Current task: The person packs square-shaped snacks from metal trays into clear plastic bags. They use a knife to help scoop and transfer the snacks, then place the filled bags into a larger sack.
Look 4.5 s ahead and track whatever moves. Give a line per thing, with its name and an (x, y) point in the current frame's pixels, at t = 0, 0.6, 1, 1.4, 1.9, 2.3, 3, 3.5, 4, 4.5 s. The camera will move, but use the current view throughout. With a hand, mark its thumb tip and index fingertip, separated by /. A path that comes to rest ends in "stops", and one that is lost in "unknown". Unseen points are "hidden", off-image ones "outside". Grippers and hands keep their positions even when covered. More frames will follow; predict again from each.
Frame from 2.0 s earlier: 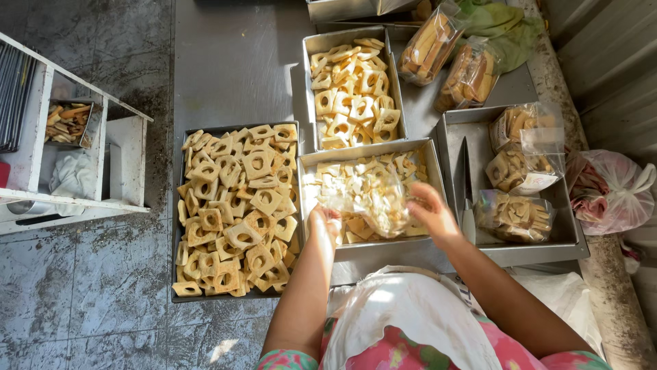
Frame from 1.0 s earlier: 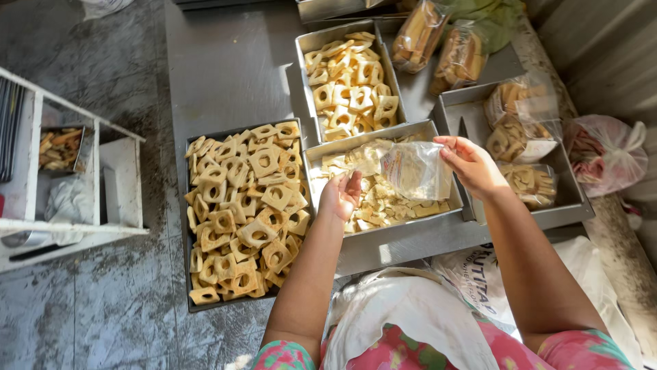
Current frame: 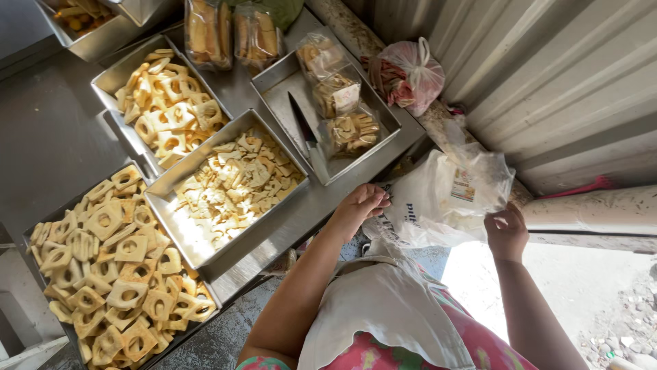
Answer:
left hand: (378, 194)/(383, 195) (349, 224)/(352, 225) (296, 227)/(296, 224) (250, 188)/(235, 175) (213, 187)/(212, 186) (221, 198)/(225, 199) (167, 138)/(153, 135) (235, 188)/(227, 177) (230, 180)/(225, 180) (210, 156)/(202, 148)
right hand: (489, 215)/(493, 216) (448, 225)/(455, 225) (455, 236)/(460, 237) (380, 214)/(380, 215) (280, 179)/(281, 166) (262, 161)/(263, 153) (223, 120)/(221, 112) (281, 192)/(259, 179) (270, 181)/(272, 155) (262, 178)/(249, 150)

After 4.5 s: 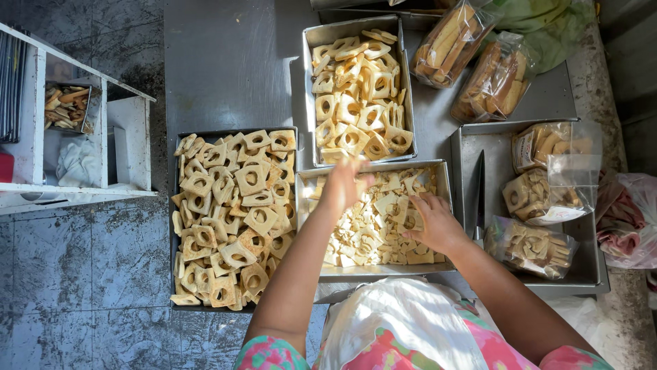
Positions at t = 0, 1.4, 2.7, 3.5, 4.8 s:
clear plastic snack bag: (532, 248) (532, 248) (532, 248) (534, 243) (418, 219)
knife with iridescent blade: (478, 206) (478, 206) (478, 206) (623, 245) (462, 257)
square biscuit with a hole: (413, 219) (402, 230) hidden hidden hidden
left hand: (371, 182)/(367, 165) (363, 255)/(357, 221) (342, 226)/(336, 213) (514, 244)/(485, 225) (417, 189)/(409, 183)
right hand: (404, 234)/(409, 195) (406, 219)/(402, 217) (453, 259)/(450, 239) (577, 320)/(595, 300) (486, 325)/(501, 307)

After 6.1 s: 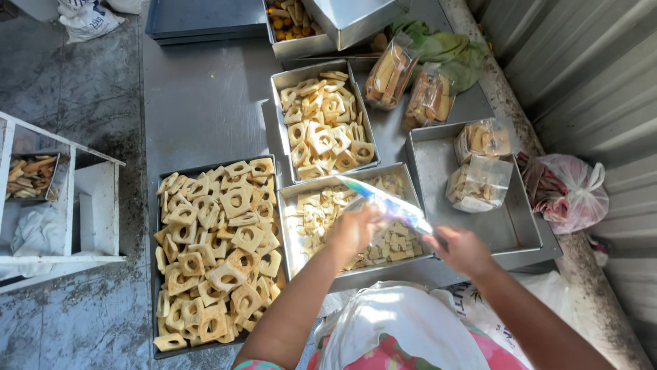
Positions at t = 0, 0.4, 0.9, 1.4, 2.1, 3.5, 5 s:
clear plastic snack bag: (376, 214) (368, 207) (350, 227) (356, 219) (353, 222) (350, 215) (621, 302)
knife with iridescent blade: (395, 209) (406, 200) (455, 161) (437, 198) stops
left hand: (376, 222)/(384, 211) (365, 217)/(368, 212) (347, 216)/(342, 216) (347, 211)/(348, 214) (324, 183)/(331, 190) (303, 203)/(305, 203) (490, 285)/(492, 262)
right hand: (427, 239)/(435, 226) (439, 228)/(446, 214) (479, 193)/(486, 193) (416, 234)/(424, 219) (366, 235)/(382, 238) (381, 212)/(380, 210) (598, 341)/(606, 342)

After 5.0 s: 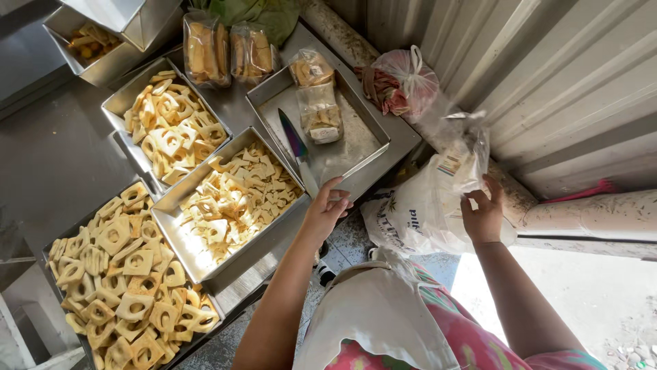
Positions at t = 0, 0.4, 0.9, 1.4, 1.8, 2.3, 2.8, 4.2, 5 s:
clear plastic snack bag: (459, 156) (454, 193) (442, 189) (441, 198) hidden hidden hidden hidden hidden
large white printed sack: (426, 214) (426, 214) (450, 205) (455, 213) (459, 218) (440, 230) (450, 217) stops
left hand: (344, 200)/(342, 180) (357, 225)/(357, 219) (429, 214)/(413, 219) (408, 210)/(404, 217) (413, 215)/(408, 223) (350, 223)/(349, 216) (204, 242)/(201, 233) (193, 211)/(193, 212) (174, 182)/(182, 177)
right hand: (463, 198)/(468, 195) (439, 224)/(440, 224) (429, 235)/(424, 226) (449, 223)/(447, 202) (403, 207)/(397, 193) (438, 211)/(433, 208) (319, 211)/(316, 205) (242, 186)/(233, 182) (214, 141)/(217, 139)

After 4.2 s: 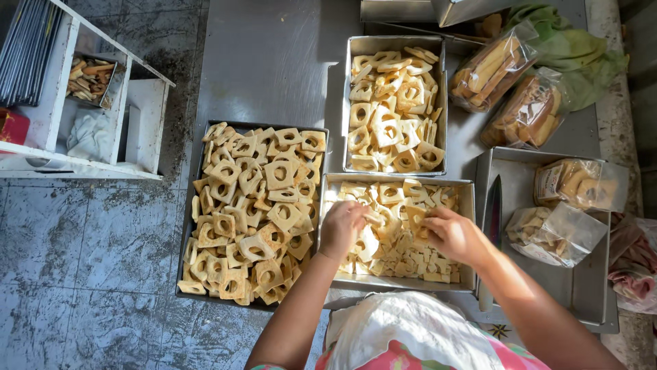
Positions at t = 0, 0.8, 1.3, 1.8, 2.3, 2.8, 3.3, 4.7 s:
left hand: (369, 215)/(367, 214) (360, 156)/(367, 154) (369, 220)/(368, 213) (359, 138)/(351, 135) (370, 58)/(365, 45) (348, 167)/(351, 166) (348, 228)/(349, 222) (371, 120)/(364, 111)
right hand: (429, 236)/(423, 223) (429, 155)/(428, 150) (420, 212)/(419, 200) (400, 209)/(391, 197) (393, 66)/(390, 52) (420, 111)/(425, 91) (406, 228)/(405, 218) (416, 132)/(409, 120)

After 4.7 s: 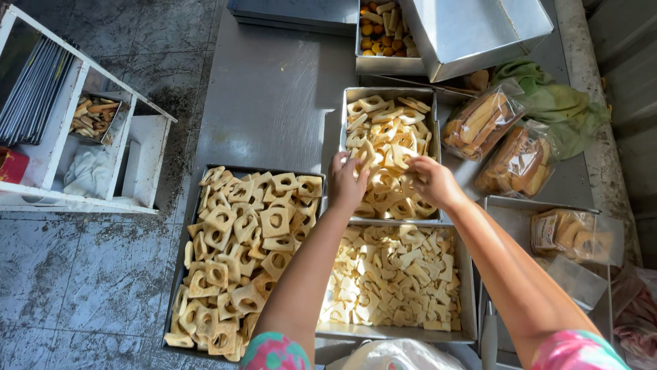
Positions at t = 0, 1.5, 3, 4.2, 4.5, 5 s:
clear plastic snack bag: (573, 282) (573, 282) (435, 274) (391, 255) (394, 239) (383, 225)
knife with iridescent blade: (490, 313) (490, 313) (490, 313) (448, 342) (447, 336) (440, 335)
left hand: (367, 173)/(360, 164) (345, 281)/(339, 265) (436, 335)/(423, 272) (387, 254)/(391, 246) (395, 263)/(398, 260) (394, 268)/(393, 266)
right hand: (411, 186)/(404, 174) (427, 298)/(430, 281) (462, 298)/(462, 293) outside/(476, 369) outside/(473, 363) (450, 366)/(453, 337)

